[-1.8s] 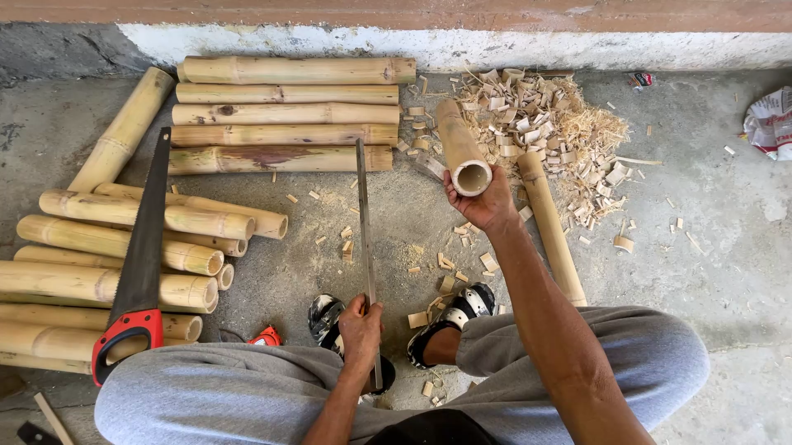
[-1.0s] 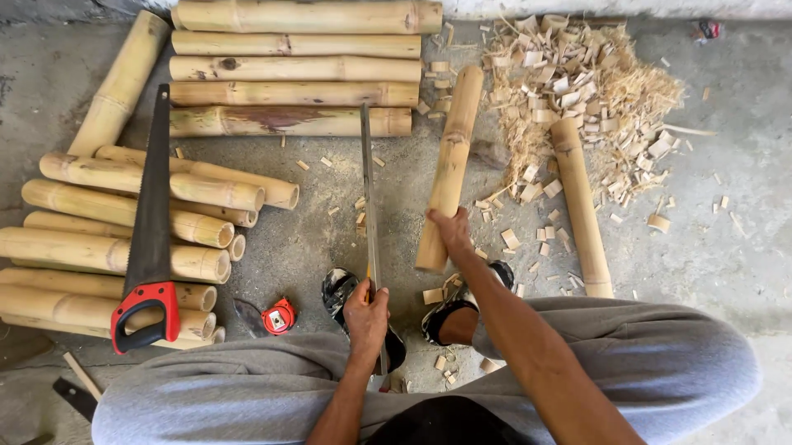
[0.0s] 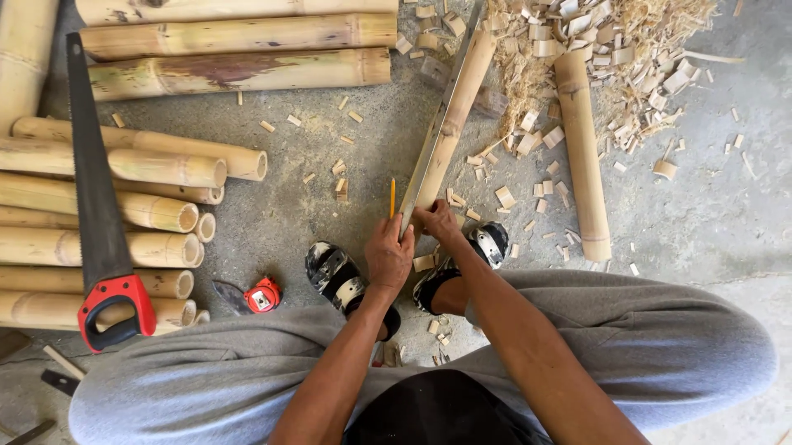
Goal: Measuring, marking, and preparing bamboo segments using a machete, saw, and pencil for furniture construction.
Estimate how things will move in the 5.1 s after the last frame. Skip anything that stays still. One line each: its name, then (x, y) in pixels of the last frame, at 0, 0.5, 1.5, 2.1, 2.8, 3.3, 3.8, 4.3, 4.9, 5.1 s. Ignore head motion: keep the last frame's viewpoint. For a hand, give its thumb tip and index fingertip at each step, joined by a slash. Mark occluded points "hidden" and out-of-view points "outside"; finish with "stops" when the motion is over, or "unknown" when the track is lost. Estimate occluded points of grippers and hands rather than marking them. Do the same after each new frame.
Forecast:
bamboo segment with a dark knot: (450, 127) (438, 143) (440, 140) (438, 149) (431, 149) (431, 155) (431, 159) (431, 156) (437, 143) (444, 136)
long metal straightedge: (436, 133) (450, 139) (446, 140) (444, 151) (438, 153) (439, 164) (438, 169) (438, 166) (442, 156) (444, 154)
yellow pencil: (392, 203) (404, 197) (393, 197) (380, 242) (375, 236) (423, 175) (408, 211) (393, 248) (438, 138) (443, 123)
left hand: (411, 228)/(402, 215) (418, 226)/(412, 211) (411, 224)/(403, 209) (402, 270)/(391, 261) (394, 260)/(387, 256) (416, 188)/(419, 183) (396, 237)/(394, 242) (383, 267)/(386, 258) (431, 157)/(432, 150) (439, 136)/(438, 134)
right hand: (415, 207)/(430, 204) (436, 171)/(441, 160) (432, 176)/(447, 156) stops

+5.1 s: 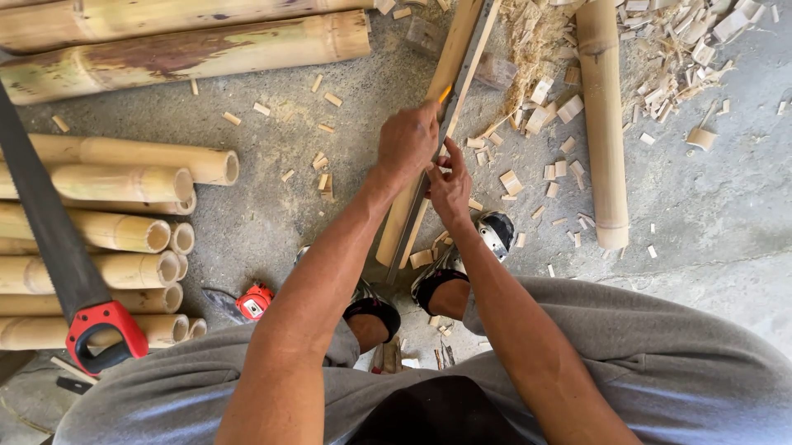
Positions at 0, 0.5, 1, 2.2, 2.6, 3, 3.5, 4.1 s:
bamboo segment with a dark knot: (443, 109) (447, 134) (429, 139) (436, 151) (436, 150) (437, 149) (358, 159) (273, 151)
long metal straightedge: (444, 130) (447, 139) (436, 150) (301, 221) (289, 241) (285, 227) (261, 233) (188, 205)
yellow pencil: (442, 98) (424, 155) (408, 209) (306, 291) (304, 296) (304, 294) (291, 296) (260, 305)
left hand: (437, 116)/(436, 111) (478, 23)/(486, 2) (404, 219)/(400, 220) (331, 292)/(331, 297) (324, 294)/(327, 295) (324, 292)/(328, 294) (313, 292)/(318, 289) (285, 309)/(289, 302)
right hand: (430, 164)/(446, 139) (435, 168)/(452, 141) (429, 172)/(444, 145) (403, 182)/(440, 166) (395, 202)/(437, 189) (407, 204)/(434, 185) (368, 229)/(395, 191) (331, 183)/(316, 138)

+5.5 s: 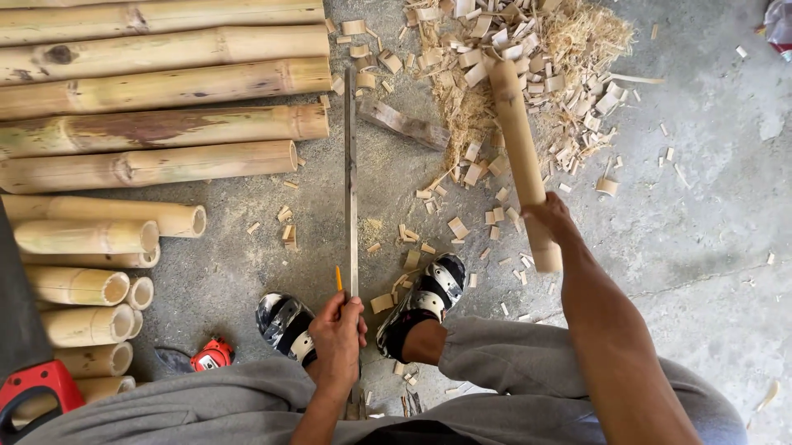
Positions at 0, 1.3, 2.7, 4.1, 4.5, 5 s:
slim smooth bamboo segment: (525, 166) (440, 178) (406, 194) (382, 165) stops
long metal straightedge: (351, 235) (342, 283) (333, 268) (389, 172) (396, 166) (396, 166)
yellow pencil: (339, 284) (324, 332) (317, 324) (348, 230) stops
left hand: (356, 300)/(357, 292) (350, 346)/(354, 337) (346, 340)/(345, 330) (376, 257)/(365, 248) stops
right hand: (522, 219)/(537, 203) (462, 156)/(422, 157) (378, 239)/(410, 226) (391, 195)/(394, 188) (387, 203)/(395, 186) (386, 205)/(397, 184)

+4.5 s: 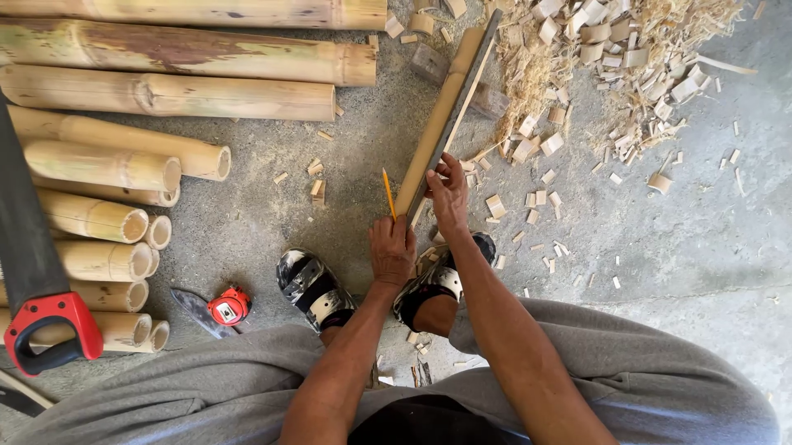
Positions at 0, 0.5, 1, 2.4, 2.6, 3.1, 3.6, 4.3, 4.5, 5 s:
slim smooth bamboo segment: (438, 126) (437, 127) (435, 144) (439, 142) (439, 143) (436, 151) (444, 134) (441, 144) (445, 136) (431, 150)
long metal straightedge: (447, 131) (446, 131) (441, 150) (442, 148) (440, 151) (440, 158) (447, 146) (446, 149) (443, 150) (434, 151)
yellow pencil: (389, 197) (387, 195) (352, 229) (413, 188) (417, 187) (419, 184) (421, 181) (474, 61) (444, 136) (339, 274)
left hand: (411, 230)/(404, 217) (409, 230)/(402, 217) (373, 251)/(365, 245) (403, 213)/(403, 194) (412, 201)/(409, 203) (365, 296)/(367, 297) (417, 196)/(415, 198) (462, 72)/(462, 74) (441, 165)/(433, 151) (338, 303)/(345, 287)
right hand: (430, 171)/(439, 153) (428, 172)/(441, 150) (428, 170)/(445, 143) (430, 173)/(446, 148) (430, 173)/(445, 149) (432, 171)/(447, 143) (437, 171)/(451, 145) (438, 175)/(453, 150) (435, 173)/(446, 148) (413, 177)/(439, 158)

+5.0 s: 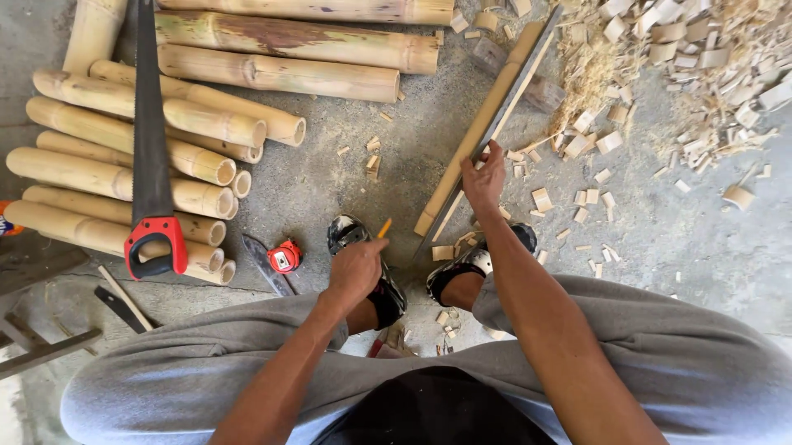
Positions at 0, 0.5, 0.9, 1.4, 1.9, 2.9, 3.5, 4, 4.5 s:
slim smooth bamboo segment: (483, 131) (472, 149) (463, 155) (107, 202) (135, 357) (130, 351) stops
long metal straightedge: (488, 133) (359, 117) outside (117, 238) (122, 329) (163, 347) (289, 326) (253, 322) (234, 244)
yellow pencil: (381, 232) (330, 227) outside (118, 312) (156, 353) (208, 409) (280, 390) (207, 352) outside
left hand: (376, 257)/(385, 246) (352, 240)/(342, 256) outside (175, 309)/(176, 318) (205, 361)/(206, 370) (237, 399)/(246, 414) (306, 395)/(302, 405) (235, 367)/(239, 357) outside
right hand: (464, 158)/(493, 141) (440, 168)/(477, 162) (422, 201)/(451, 192) (231, 292)/(227, 242) (313, 298)/(309, 253) (520, 167)/(504, 154) (536, 176)/(548, 126) unknown

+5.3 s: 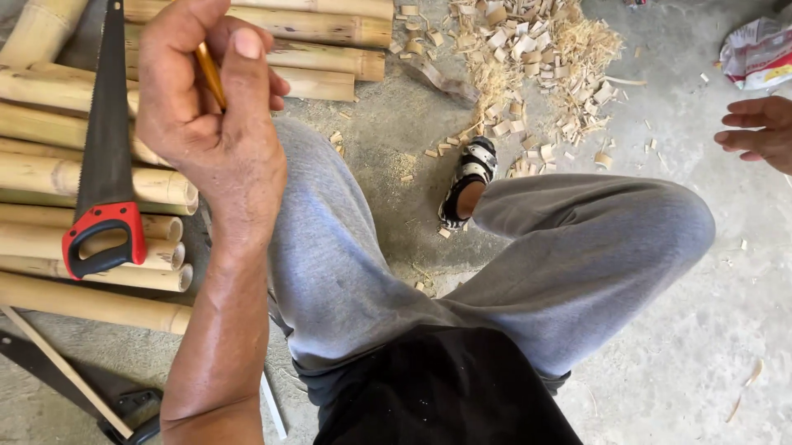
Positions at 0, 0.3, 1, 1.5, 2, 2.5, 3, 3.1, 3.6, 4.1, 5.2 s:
bamboo segment with a dark knot: (291, 82) (291, 82) (291, 82) (291, 82) (291, 82) (244, 87) (277, 98) (275, 102) (269, 96) (274, 84) (270, 91)
yellow pencil: (208, 68) (145, 61) (146, 26) (160, 36) (179, 44) (169, 46) (175, 59) (183, 84) (189, 60) (167, 40) (160, 54)
weathered wooden block: (439, 80) (439, 80) (439, 80) (401, 84) (400, 93) (385, 66) stops
left hand: (238, 31)/(223, 15) (194, 40)/(151, 37) (153, 11)/(152, 23) (168, 23)/(169, 41) (186, 27)/(189, 46) (184, 34)/(177, 44) (194, 49)/(188, 61) (195, 79)/(190, 81) (196, 51)/(192, 60) (180, 28)/(177, 42) (177, 42)/(172, 53)
right hand: (715, 140)/(735, 111) (716, 130)/(716, 116) (456, 96)/(459, 76) (406, 110)/(419, 108) (384, 105)/(399, 84) (342, 109)/(329, 79) (328, 120)/(319, 94) (327, 118)/(316, 93) (319, 110)/(302, 79) (319, 105)/(310, 72) (321, 114)/(317, 84)

